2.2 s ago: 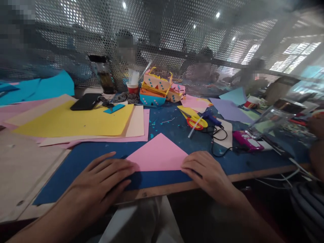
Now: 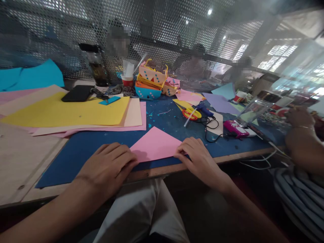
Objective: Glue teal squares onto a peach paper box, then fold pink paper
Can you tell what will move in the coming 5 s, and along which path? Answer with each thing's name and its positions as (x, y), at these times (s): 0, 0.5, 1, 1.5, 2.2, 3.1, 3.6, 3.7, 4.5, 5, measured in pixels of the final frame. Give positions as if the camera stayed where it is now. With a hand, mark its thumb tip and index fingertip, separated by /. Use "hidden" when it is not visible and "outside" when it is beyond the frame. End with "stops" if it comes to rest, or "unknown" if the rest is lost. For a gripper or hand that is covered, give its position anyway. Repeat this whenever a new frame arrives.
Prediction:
left hand: (136, 161)/(136, 162) (138, 158)/(135, 159) (133, 157)/(131, 159) (128, 157)/(126, 158) (124, 159)/(122, 160) (124, 159)/(125, 159) (122, 167)/(145, 163) (124, 167)/(146, 161) (147, 157)/(143, 159) (147, 156)/(148, 157)
right hand: (176, 154)/(178, 156) (175, 150)/(182, 154) (174, 151)/(183, 153) (177, 151)/(185, 152) (185, 149)/(189, 151) (188, 148)/(194, 150) stops

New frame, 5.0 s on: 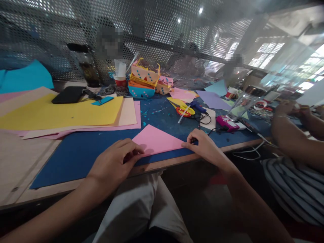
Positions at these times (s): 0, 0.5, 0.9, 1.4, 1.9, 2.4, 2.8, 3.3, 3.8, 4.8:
left hand: (142, 152)/(143, 153) (139, 159)/(147, 155) (146, 169)/(146, 157) (150, 175)/(153, 154) (153, 174)/(152, 155) (154, 171)/(155, 154) (152, 171)/(154, 155) (152, 172)/(154, 155) (150, 173)/(152, 154) (113, 187)/(112, 165)
right hand: (182, 143)/(188, 144) (183, 143)/(188, 144) (183, 143)/(188, 144) (185, 143)/(186, 142) (185, 142)/(186, 142) (188, 140)/(187, 140) (161, 168)/(155, 154) (164, 164)/(159, 152) (185, 156)/(178, 148) (190, 154)/(183, 148)

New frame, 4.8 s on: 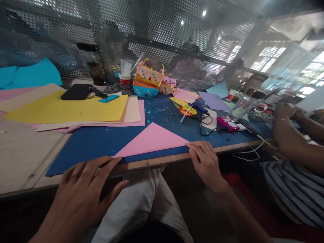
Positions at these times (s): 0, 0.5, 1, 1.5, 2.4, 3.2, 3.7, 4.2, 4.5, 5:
left hand: (120, 178)/(118, 158) (120, 160)/(123, 155) (111, 151)/(111, 154) (113, 155)/(116, 153) (112, 158)/(116, 156) (128, 152)/(130, 154) (129, 151)/(130, 153) (131, 150)/(129, 152) (131, 149)/(128, 150) (127, 149)/(124, 149)
right hand: (192, 151)/(185, 145) (190, 150)/(186, 146) (168, 151)/(165, 149) (167, 149)/(165, 148) (167, 149)/(165, 149) (165, 149)/(164, 149) (166, 149)/(166, 149) (166, 145)/(170, 146) (167, 144)/(173, 146) (168, 143)/(175, 145)

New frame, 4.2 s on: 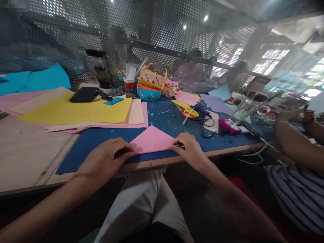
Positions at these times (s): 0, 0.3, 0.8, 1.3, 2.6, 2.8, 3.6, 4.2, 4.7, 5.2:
left hand: (135, 151)/(133, 153) (135, 150)/(132, 151) (131, 150)/(128, 150) (128, 150)/(123, 153) (118, 150)/(116, 152) (121, 149)/(119, 150) (128, 171)/(133, 165) (142, 173)/(139, 155) (146, 168)/(147, 150) (144, 169)/(149, 151)
right hand: (169, 146)/(173, 148) (169, 145)/(175, 148) (171, 144)/(178, 147) (173, 144)/(179, 147) (182, 143)/(186, 145) (182, 143)/(185, 143) (183, 145)/(178, 145) (184, 155)/(178, 152) (172, 162)/(171, 149) (165, 166)/(164, 149)

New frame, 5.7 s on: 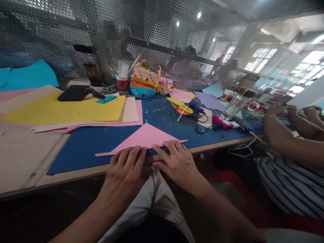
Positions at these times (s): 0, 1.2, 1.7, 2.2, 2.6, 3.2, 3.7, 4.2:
left hand: (148, 165)/(147, 149) (137, 167)/(145, 149) (136, 167)/(145, 149) (135, 170)/(140, 150) (136, 169)/(141, 150) (138, 166)/(140, 149) (137, 162)/(140, 152) (139, 156)/(139, 153)
right hand: (154, 165)/(154, 146) (161, 162)/(164, 145) (163, 163)/(164, 146) (164, 163)/(165, 146) (164, 163)/(164, 145) (164, 161)/(165, 146) (165, 159)/(166, 149) (166, 152)/(168, 152)

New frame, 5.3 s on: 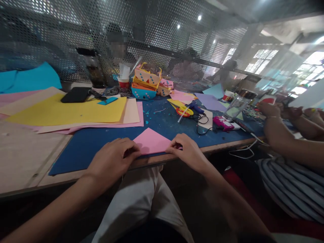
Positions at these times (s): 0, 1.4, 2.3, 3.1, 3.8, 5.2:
left hand: (139, 151)/(138, 153) (146, 171)/(147, 152) (146, 171)/(150, 154) (143, 171)/(143, 154) (138, 172)/(139, 155) (135, 157)/(136, 156)
right hand: (166, 149)/(171, 151) (169, 148)/(170, 147) (186, 143)/(176, 141) (155, 166)/(150, 153) (162, 162)/(156, 152) (162, 154)/(160, 154)

